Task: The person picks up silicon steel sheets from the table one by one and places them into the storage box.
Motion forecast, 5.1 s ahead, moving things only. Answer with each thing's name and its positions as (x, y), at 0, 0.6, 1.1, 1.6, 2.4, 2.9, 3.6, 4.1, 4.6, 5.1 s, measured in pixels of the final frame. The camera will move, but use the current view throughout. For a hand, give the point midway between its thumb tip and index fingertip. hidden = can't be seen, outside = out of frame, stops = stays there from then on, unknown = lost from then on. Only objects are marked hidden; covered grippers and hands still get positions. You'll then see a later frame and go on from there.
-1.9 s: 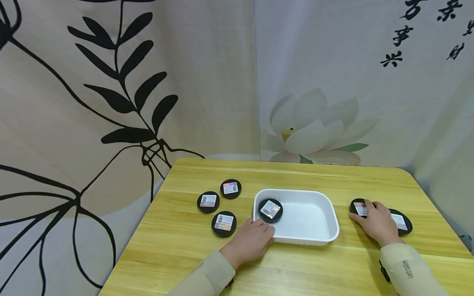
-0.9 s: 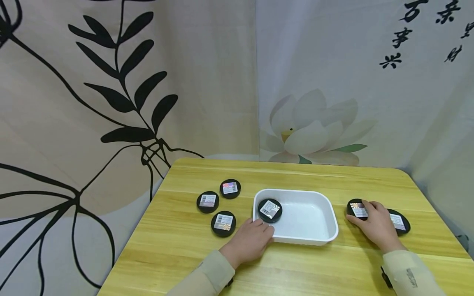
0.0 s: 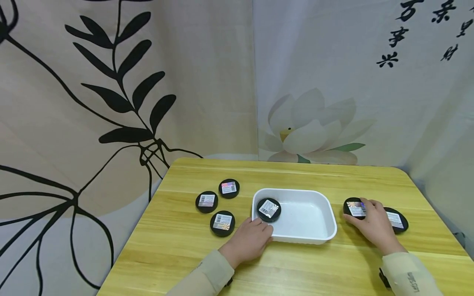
round black silicon steel sheet with label: (355, 208) (352, 205) (348, 202) (344, 199) (338, 198) (335, 197) (329, 196) (326, 195) (322, 195) (320, 195)

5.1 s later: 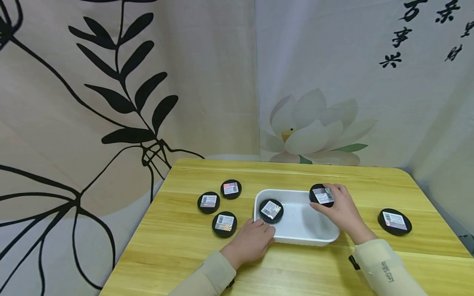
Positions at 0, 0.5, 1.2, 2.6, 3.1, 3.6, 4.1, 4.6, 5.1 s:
round black silicon steel sheet with label: (322, 196) (318, 195) (312, 193) (300, 194) (295, 195) (291, 197) (284, 199) (279, 202) (274, 206)
right hand: (312, 193) (308, 193) (302, 192) (291, 195) (286, 197) (282, 199) (276, 201) (270, 204) (267, 210)

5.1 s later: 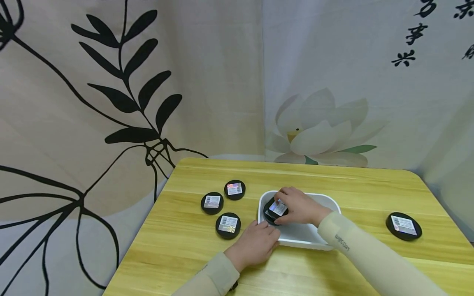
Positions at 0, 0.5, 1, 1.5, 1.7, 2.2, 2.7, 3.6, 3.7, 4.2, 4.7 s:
right hand: (271, 212) (271, 215) (271, 217) (270, 217) (271, 217) (271, 213) (278, 208) (288, 210) (289, 210) (292, 212) (297, 214)

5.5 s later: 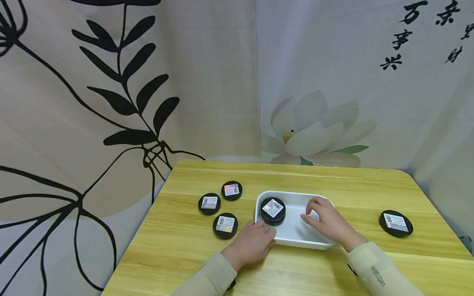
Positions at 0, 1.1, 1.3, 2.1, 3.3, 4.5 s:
right hand: (299, 216) (311, 218) (314, 218) (327, 217) (340, 220) (345, 220)

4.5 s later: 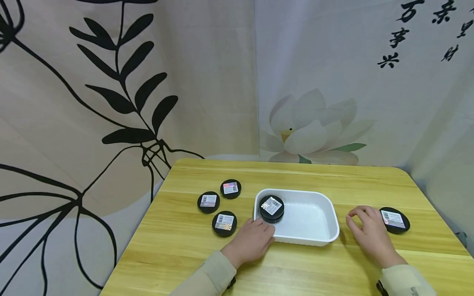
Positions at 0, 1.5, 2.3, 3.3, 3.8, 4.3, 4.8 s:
right hand: (343, 217) (350, 216) (359, 215) (366, 213) (369, 211) stops

